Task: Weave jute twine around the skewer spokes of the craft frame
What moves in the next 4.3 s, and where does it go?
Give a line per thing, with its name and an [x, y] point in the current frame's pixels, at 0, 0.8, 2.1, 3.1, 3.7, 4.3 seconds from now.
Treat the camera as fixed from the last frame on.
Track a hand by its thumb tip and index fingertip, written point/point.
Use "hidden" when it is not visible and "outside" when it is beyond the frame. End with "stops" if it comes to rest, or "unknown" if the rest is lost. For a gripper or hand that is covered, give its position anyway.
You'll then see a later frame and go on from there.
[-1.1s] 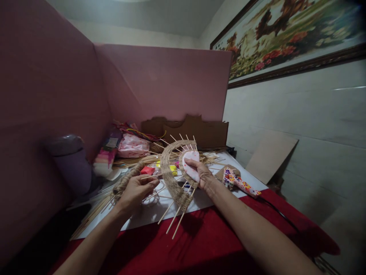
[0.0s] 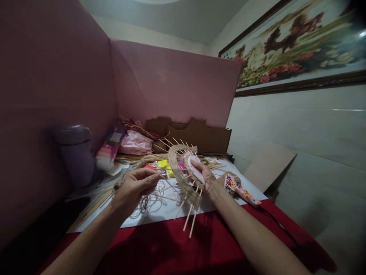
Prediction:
semicircular jute and skewer craft frame with pink dotted center: [186, 174] [188, 166] stops
loose jute twine strand: [159, 179] [163, 181] [174, 196] [172, 195] [168, 185] [168, 185]
left hand: [159, 175]/[159, 180] [160, 173]/[156, 179] [172, 197]/[173, 203] [172, 194]/[170, 197] [169, 186]/[167, 185] [169, 186]/[169, 183]
right hand: [190, 162]/[188, 162] [193, 159]/[195, 158] stops

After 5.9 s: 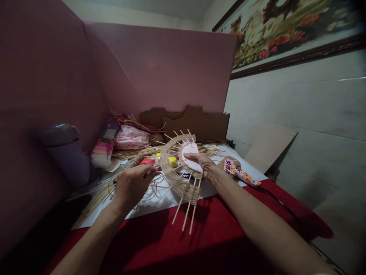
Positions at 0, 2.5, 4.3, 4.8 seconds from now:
semicircular jute and skewer craft frame with pink dotted center: [180, 166] [182, 171] [181, 177] [183, 180]
loose jute twine strand: [157, 172] [147, 169] [148, 170] [139, 170]
left hand: [157, 172]/[156, 172] [150, 167]/[147, 169] [152, 166]/[151, 170] [145, 166]/[138, 176]
right hand: [184, 157]/[185, 154] [183, 158]/[181, 157] [184, 162]/[181, 159] [184, 166]/[180, 160]

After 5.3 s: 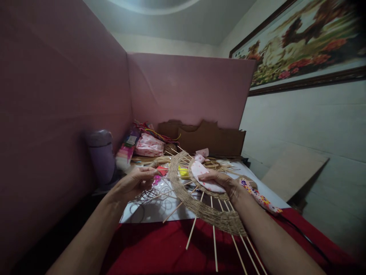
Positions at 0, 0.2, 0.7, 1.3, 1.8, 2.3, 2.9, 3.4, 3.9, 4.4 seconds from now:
semicircular jute and skewer craft frame with pink dotted center: [198, 195] [199, 195] [197, 197] [200, 196] [199, 199] [200, 201] [199, 202] [196, 206] stops
left hand: [159, 174]/[155, 177] [162, 172]/[161, 173] [164, 173]/[165, 173] [161, 170]/[159, 171] [160, 172]/[159, 171] [160, 172]/[159, 172] [162, 171]/[158, 175] [155, 172]/[151, 174] [154, 169]/[150, 174] [158, 168]/[155, 171]
right hand: [200, 180]/[196, 174] [200, 180]/[198, 175] [198, 183]/[195, 177] [203, 184]/[200, 176] [202, 185]/[198, 176] [202, 186]/[198, 178] [202, 187]/[198, 179] [198, 193]/[196, 185] [199, 193]/[198, 186] [198, 194]/[197, 188]

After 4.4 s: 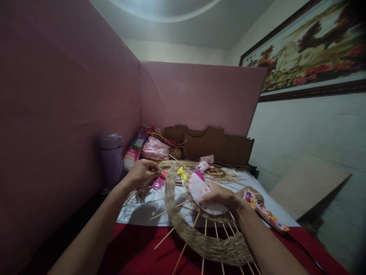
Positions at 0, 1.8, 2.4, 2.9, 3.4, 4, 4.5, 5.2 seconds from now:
semicircular jute and skewer craft frame with pink dotted center: [197, 214] [268, 180] [252, 176] [245, 183] [240, 188] [240, 188] [238, 188] [244, 189]
loose jute twine strand: [160, 173] [142, 189] [205, 149] [196, 149] [195, 158] [195, 160] [195, 156] [158, 156]
left hand: [163, 173]/[160, 176] [144, 191]/[144, 190] [206, 148]/[204, 139] [197, 149]/[200, 151] [196, 159]/[195, 160] [196, 160]/[197, 162] [193, 160]/[196, 156] [157, 158]/[158, 159]
right hand: [200, 202]/[199, 196] [270, 163]/[274, 163] [264, 175]/[266, 167] [256, 185]/[254, 174] [245, 187]/[248, 181] [248, 186]/[247, 177] [246, 189]/[246, 182] [253, 187]/[253, 182]

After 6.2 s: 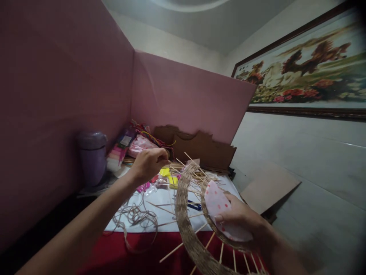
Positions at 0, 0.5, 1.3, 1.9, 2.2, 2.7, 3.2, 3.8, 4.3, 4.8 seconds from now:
semicircular jute and skewer craft frame with pink dotted center: [198, 212] [184, 217] [182, 213] [179, 215] [180, 217] [181, 220] [177, 221] [174, 227] [172, 233] [171, 233]
loose jute twine strand: [169, 162] [160, 164] [152, 172] [157, 176] [157, 177] [152, 178] [150, 173] [153, 175] [153, 180] [151, 182]
left hand: [169, 162]/[165, 163] [161, 162]/[157, 164] [158, 173]/[154, 176] [160, 176]/[157, 177] [160, 176]/[157, 179] [154, 175]/[149, 183] [154, 171]/[149, 175] [156, 174]/[149, 176] [157, 179]/[153, 180] [153, 183]/[149, 186]

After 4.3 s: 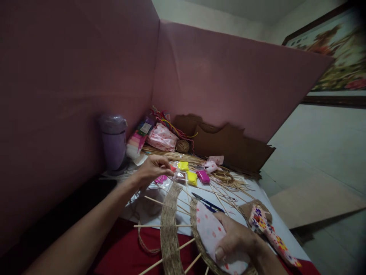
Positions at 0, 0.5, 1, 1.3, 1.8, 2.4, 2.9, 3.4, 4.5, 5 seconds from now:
semicircular jute and skewer craft frame with pink dotted center: [189, 237] [188, 236] [187, 233] [187, 233] [187, 232] [186, 234] [190, 227] [193, 222] [192, 217] [193, 217]
loose jute twine strand: [171, 173] [168, 175] [169, 175] [170, 175] [172, 173] [173, 174] [173, 174] [171, 172] hidden [166, 164]
right hand: [221, 262]/[204, 232] [228, 272]/[200, 231] [229, 273]/[199, 231] [228, 272]/[200, 230] [227, 270]/[200, 229] outside/[198, 238] [224, 262]/[201, 220] [221, 250]/[203, 222] [214, 237]/[203, 215] [215, 239]/[202, 215]

